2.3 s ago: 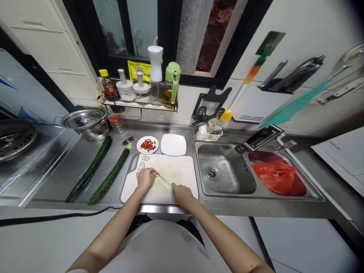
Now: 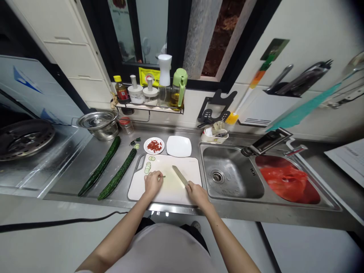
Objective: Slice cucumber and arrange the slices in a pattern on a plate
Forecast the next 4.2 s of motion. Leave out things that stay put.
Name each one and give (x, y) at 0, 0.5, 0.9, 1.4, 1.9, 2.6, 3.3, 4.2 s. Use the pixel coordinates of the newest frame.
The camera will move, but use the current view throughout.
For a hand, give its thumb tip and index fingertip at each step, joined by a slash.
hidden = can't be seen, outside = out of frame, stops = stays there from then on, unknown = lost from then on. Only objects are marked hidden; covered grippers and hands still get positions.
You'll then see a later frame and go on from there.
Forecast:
kitchen cleaver with black handle: (183, 180) (183, 180) (182, 179) (182, 179) (182, 179) (182, 179) (182, 183) (176, 187)
thin cucumber slice: (163, 177) (148, 174) (147, 172) hidden hidden (146, 172) stops
thin cucumber slice: (153, 159) (153, 159) (153, 159) (153, 159) (153, 158) (164, 173) stops
left hand: (161, 177)/(162, 178) (146, 174)/(146, 174) (144, 173)/(144, 172) (150, 163)/(150, 160) (152, 158)/(152, 157) (163, 172)/(164, 172) stops
right hand: (187, 185)/(188, 187) (187, 185)/(188, 187) (187, 185)/(188, 187) (187, 185)/(187, 186) (187, 186)/(187, 187) (187, 186)/(187, 187) (187, 189)/(188, 190) (184, 196)/(182, 194)

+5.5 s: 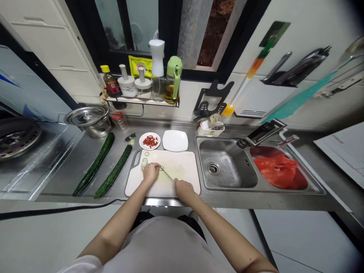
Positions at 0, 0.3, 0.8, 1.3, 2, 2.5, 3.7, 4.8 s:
kitchen cleaver with black handle: (171, 177) (171, 177) (172, 175) (177, 175) (181, 175) (180, 174) (179, 174) (177, 181)
thin cucumber slice: (162, 168) (162, 168) (162, 168) (161, 168) (164, 172) (145, 170) hidden hidden
thin cucumber slice: (147, 153) (147, 153) (147, 153) (147, 153) (147, 153) (147, 153) (148, 153) (163, 170)
left hand: (158, 166)/(160, 167) (158, 167)/(160, 167) (157, 167)/(160, 167) (157, 167)/(160, 166) (162, 171)/(162, 171) (143, 171)/(143, 170) (147, 153)/(147, 153) (159, 167)/(160, 166)
right hand: (180, 187)/(176, 184) (181, 183)/(177, 181) (182, 179)/(178, 179) (185, 181)/(185, 181) (186, 182)/(186, 183) (185, 180)/(185, 181) (185, 180)/(185, 181) (183, 186)/(183, 187)

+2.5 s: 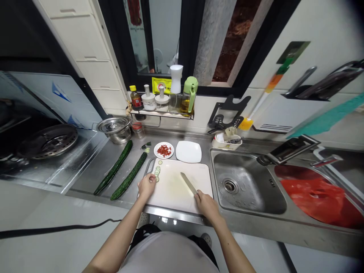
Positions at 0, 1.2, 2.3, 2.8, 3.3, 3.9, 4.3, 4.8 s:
kitchen cleaver with black handle: (192, 187) (191, 187) (189, 194) (187, 194) (187, 193) (186, 192) stops
thin cucumber slice: (160, 162) (161, 162) (174, 180) stops
left hand: (155, 179)/(155, 178) (160, 162)/(160, 162) (171, 177)/(172, 177) stops
right hand: (196, 194)/(197, 196) (196, 194)/(196, 195) (195, 201)/(195, 202) (195, 202)/(194, 202) (198, 204)/(193, 202) (195, 200)/(191, 198) (196, 199)/(191, 197) (195, 193)/(192, 193)

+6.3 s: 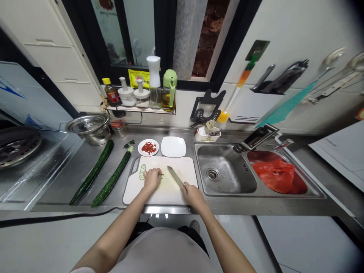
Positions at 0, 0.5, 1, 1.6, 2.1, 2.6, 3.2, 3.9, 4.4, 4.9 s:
kitchen cleaver with black handle: (179, 181) (177, 179) (177, 178) (190, 182) (190, 181) stops
white square plate: (173, 146) (173, 146) (173, 146) (173, 146) (173, 146) (173, 146) (174, 147) (173, 158) (165, 172) (165, 174)
thin cucumber slice: (162, 177) (145, 180) (141, 179) stops
left hand: (159, 175)/(161, 175) (145, 179)/(145, 178) (138, 178)/(140, 177) (142, 177)/(143, 175) (160, 168)/(160, 165) (162, 155)/(160, 154) (163, 156)/(164, 158) (161, 168)/(159, 170) (153, 185)/(150, 188) (154, 186)/(150, 190)
right hand: (183, 187)/(184, 188) (182, 185)/(183, 187) (182, 186)/(183, 187) (192, 182)/(191, 182) (193, 183)/(195, 180) (193, 161)/(195, 158) (187, 154)/(187, 155) (187, 167)/(187, 169) (180, 182)/(179, 184) (179, 184)/(179, 186)

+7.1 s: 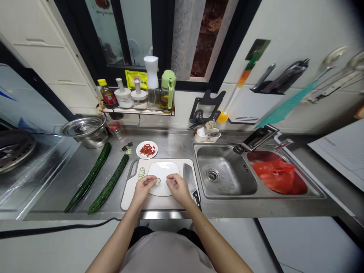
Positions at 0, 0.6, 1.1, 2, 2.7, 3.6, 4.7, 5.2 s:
thin cucumber slice: (158, 181) (164, 177) (164, 173) (163, 170) (163, 165) stops
left hand: (157, 179)/(156, 178) (160, 173)/(160, 175) (166, 175)/(162, 169) (165, 172)/(162, 166) (161, 167)/(162, 163) stops
right hand: (168, 181)/(167, 179) (167, 176)/(165, 177) (168, 177)/(166, 176) (166, 172)/(165, 175) (166, 167)/(165, 168) stops

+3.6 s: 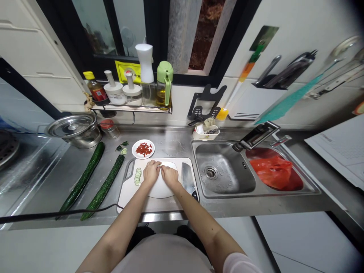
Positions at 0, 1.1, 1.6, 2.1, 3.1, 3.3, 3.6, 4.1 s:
left hand: (160, 166)/(161, 163) (159, 165)/(161, 163) (159, 166)/(161, 163) (156, 165)/(159, 162) (133, 185)/(131, 184) (136, 184)/(133, 184) stops
right hand: (163, 169)/(162, 168) (163, 168)/(162, 167) (163, 169)/(161, 167) (164, 169)/(162, 166) (171, 179)/(169, 176) (171, 181)/(169, 178) stops

